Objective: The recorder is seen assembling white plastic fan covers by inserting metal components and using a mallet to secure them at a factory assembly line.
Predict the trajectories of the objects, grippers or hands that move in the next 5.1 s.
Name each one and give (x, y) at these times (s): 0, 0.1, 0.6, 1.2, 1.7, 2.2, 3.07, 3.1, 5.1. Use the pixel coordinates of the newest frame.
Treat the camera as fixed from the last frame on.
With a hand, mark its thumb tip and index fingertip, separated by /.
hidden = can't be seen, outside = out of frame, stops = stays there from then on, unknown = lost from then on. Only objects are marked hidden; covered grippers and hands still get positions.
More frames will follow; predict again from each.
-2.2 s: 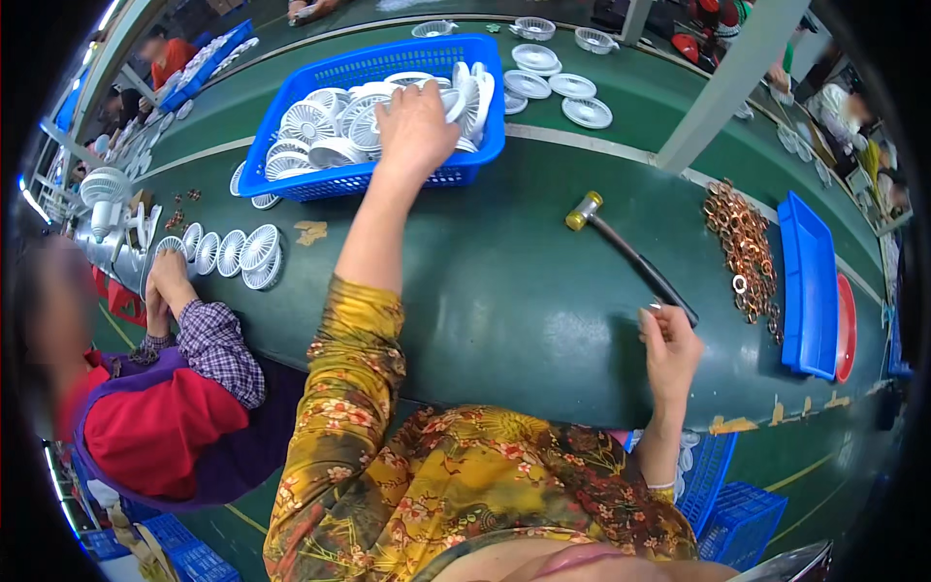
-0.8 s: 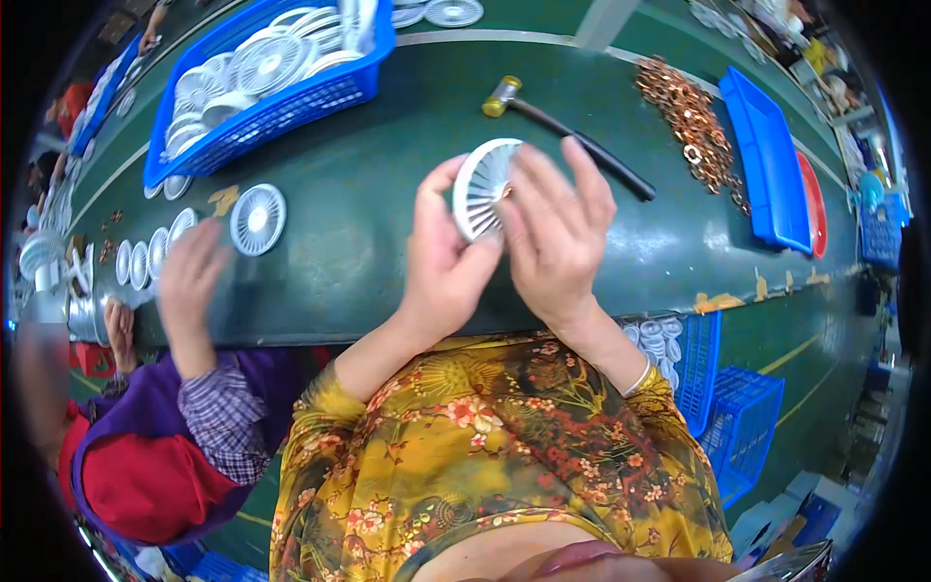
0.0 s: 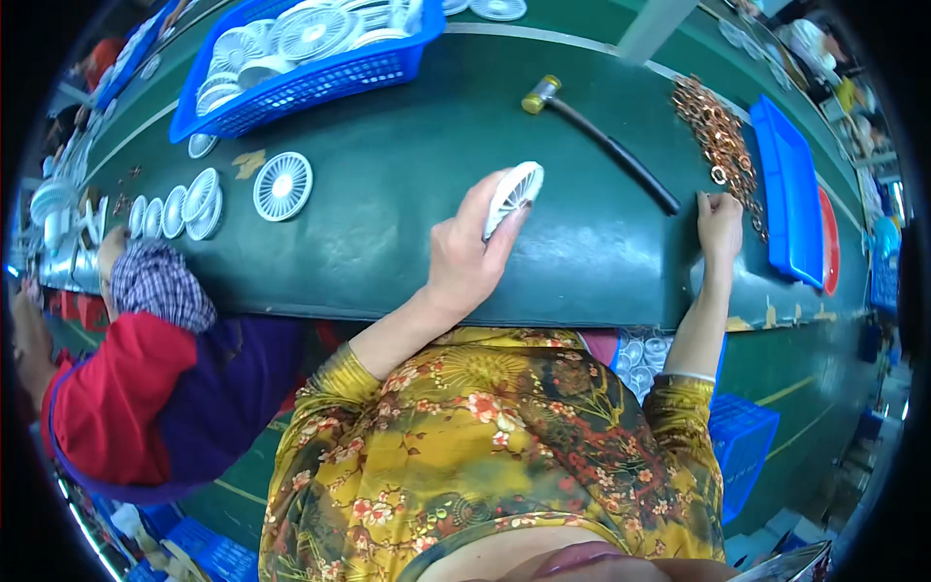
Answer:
white plastic fan cover: (512, 199) (512, 203) (532, 210) stops
white plastic fan cover: (282, 186) (282, 186) (282, 186) (282, 186) (316, 176) (323, 183) stops
white plastic fan cover: (313, 32) (313, 32) (313, 32) (313, 32) (313, 32) (313, 32) (541, 173) (540, 176) (388, 171)
copper ring: hidden hidden (707, 194) (702, 204) (677, 174) (683, 190) (566, 178) (562, 175) hidden
left hand: (518, 212)/(505, 172) (513, 206)/(502, 170) (524, 223)/(517, 186) (355, 176)/(307, 145) (314, 199)/(305, 168) (343, 45)/(317, 30) (511, 160)/(520, 148) (513, 163)/(521, 149) (360, 35)/(340, 10)
right hand: (698, 191)/(709, 198) (680, 187)/(698, 179) (540, 208)/(549, 188) (707, 192)/(710, 200) (672, 189)/(678, 188) (678, 198)/(682, 196) (551, 218)/(569, 207) (547, 216)/(564, 207) (704, 168)/(713, 176)

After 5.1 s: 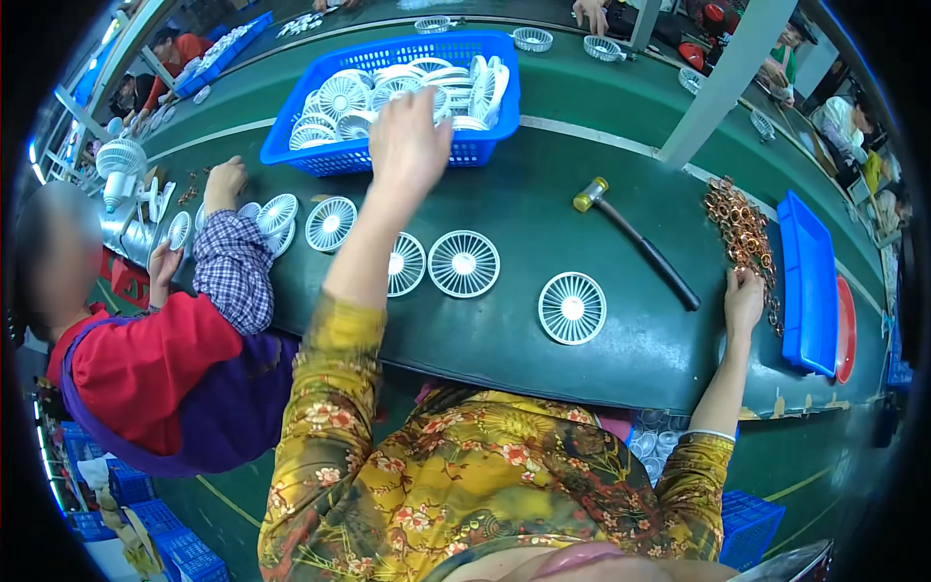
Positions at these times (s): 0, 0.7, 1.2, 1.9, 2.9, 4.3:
white plastic fan cover: (400, 99) (394, 68) (582, 279) (594, 293) (501, 257) (501, 257)
white plastic fan cover: hidden hidden hidden hidden (427, 112) (598, 285)
copper ring: hidden (735, 275) (641, 300) (608, 296) hidden hidden
left hand: (447, 129)/(432, 100) (420, 86)/(402, 72) (576, 276)/(575, 267) (594, 307)/(596, 269) (575, 267)/(581, 231) (592, 297)/(595, 266)
right hand: (731, 270)/(739, 277) (725, 286)/(731, 290) (635, 314)/(648, 310) (607, 314)/(617, 290) (726, 275)/(727, 287) (599, 308)/(611, 303)

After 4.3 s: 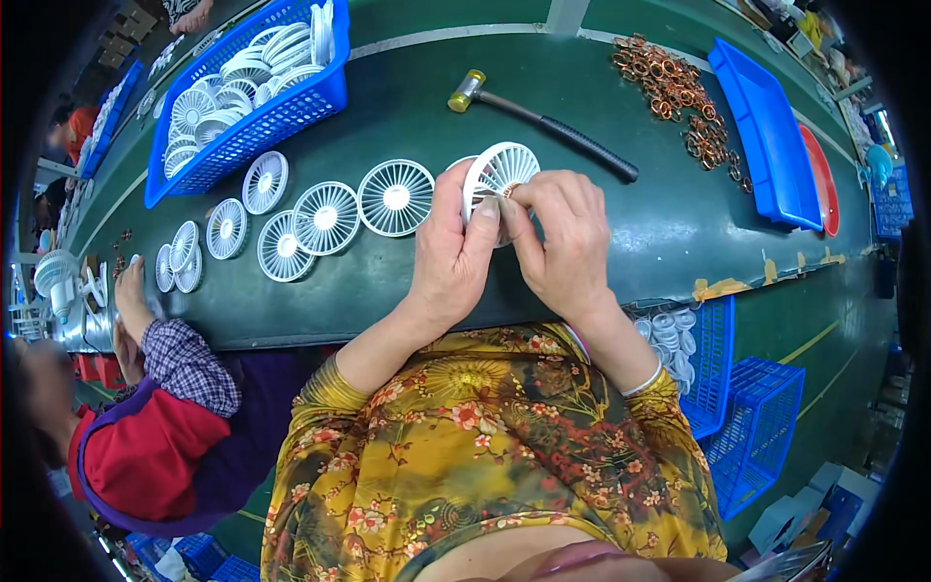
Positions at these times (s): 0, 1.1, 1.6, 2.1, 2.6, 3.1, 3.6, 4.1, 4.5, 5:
yellow-headed mallet: (538, 121) (694, 189) (711, 242) (665, 204) (512, 272) (469, 222) (484, 185) (430, 292) (392, 244) (407, 229)
white plastic fan cover: (287, 246) (287, 246) (287, 246) (287, 246) (287, 246) (287, 246) (287, 246) (300, 255) (337, 253) (363, 136)
white plastic fan cover: (326, 218) (326, 218) (326, 218) (326, 218) (326, 218) (326, 218) (368, 223) (450, 97) stops
white plastic fan cover: (397, 198) (397, 198) (397, 198) (397, 198) (399, 196) (430, 206) (493, 72) stops
white plastic fan cover: (500, 186) (474, 193) (474, 193) (483, 198) (512, 155) stops
white plastic fan cover: (265, 182) (265, 182) (265, 182) (265, 182) (265, 182) (265, 182) (265, 182) (265, 182) (265, 182) (281, 211)
left hand: (489, 202)/(483, 166) (592, 251)/(596, 186) (590, 251)/(567, 150) (494, 231)/(475, 120) (401, 231)/(370, 129) (418, 248)/(375, 143) (392, 256)/(340, 169) (339, 273)/(270, 223) (360, 266)/(296, 203) (320, 216)/(263, 168)
right hand: (506, 212)/(517, 202) (708, 256)/(699, 225) (681, 319)/(688, 278) (672, 291)/(678, 244) (578, 314)/(563, 274) (541, 272)/(522, 231) (537, 261)/(521, 218) (498, 309)/(475, 276) (458, 275)/(434, 240) (464, 257)/(451, 228)

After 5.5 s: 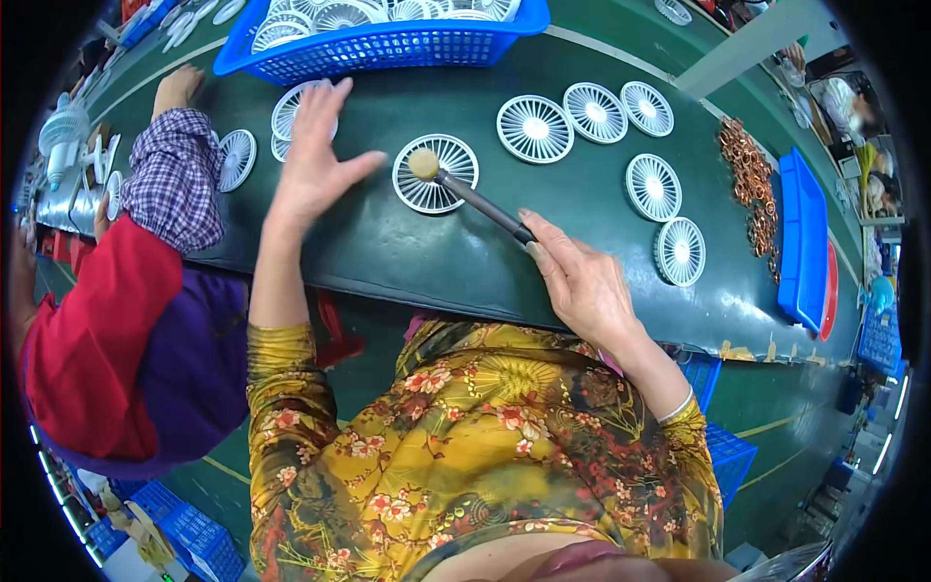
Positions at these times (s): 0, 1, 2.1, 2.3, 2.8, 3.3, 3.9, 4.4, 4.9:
yellow-headed mallet: (474, 199) (461, 197) (494, 174) (494, 179) (502, 160) (461, 200) (525, 172) (525, 182) (608, 171)
white plastic fan cover: (303, 111) (419, 166) (427, 102) stops
white plastic fan cover: (284, 145) (284, 145) (391, 187) (396, 192) (390, 186) (402, 183) (385, 187) (385, 187) (413, 175)
left hand: (377, 151)/(348, 78) (450, 201)/(382, 114) (427, 215)/(388, 159) (435, 219)/(384, 156) (429, 219)/(347, 147) (435, 217)/(362, 146) (118, 245)/(143, 243) (486, 269)/(502, 209) (432, 192)/(422, 158)
right hand: (535, 252)/(530, 215) (531, 236)/(519, 208) (549, 210)/(541, 196) (551, 214)/(543, 198) (561, 236)/(545, 199) (525, 236)/(513, 209) (570, 211)/(544, 200) (569, 224)/(544, 207) (642, 255)/(636, 221)

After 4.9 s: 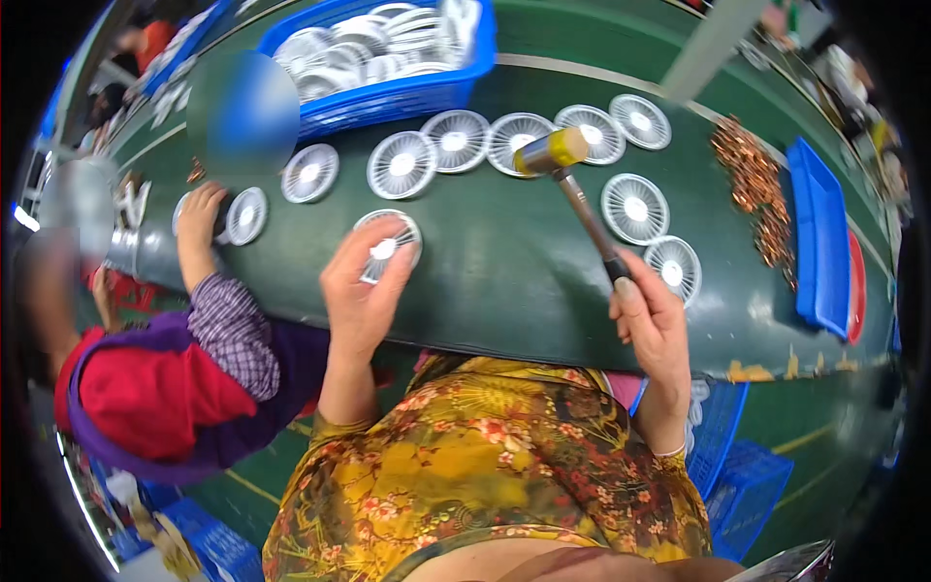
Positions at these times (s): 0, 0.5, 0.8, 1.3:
yellow-headed mallet: (580, 208) (725, 336) (722, 246) hidden
white plastic fan cover: (386, 244) (409, 230) (524, 223) (525, 236)
left hand: (414, 251)/(401, 223) (434, 242)/(407, 188) (533, 237)/(534, 182) (514, 243)/(518, 228)
right hand: (620, 287)/(615, 253) (723, 383)/(734, 363) (726, 296)/(736, 282) (670, 149)/(672, 130)

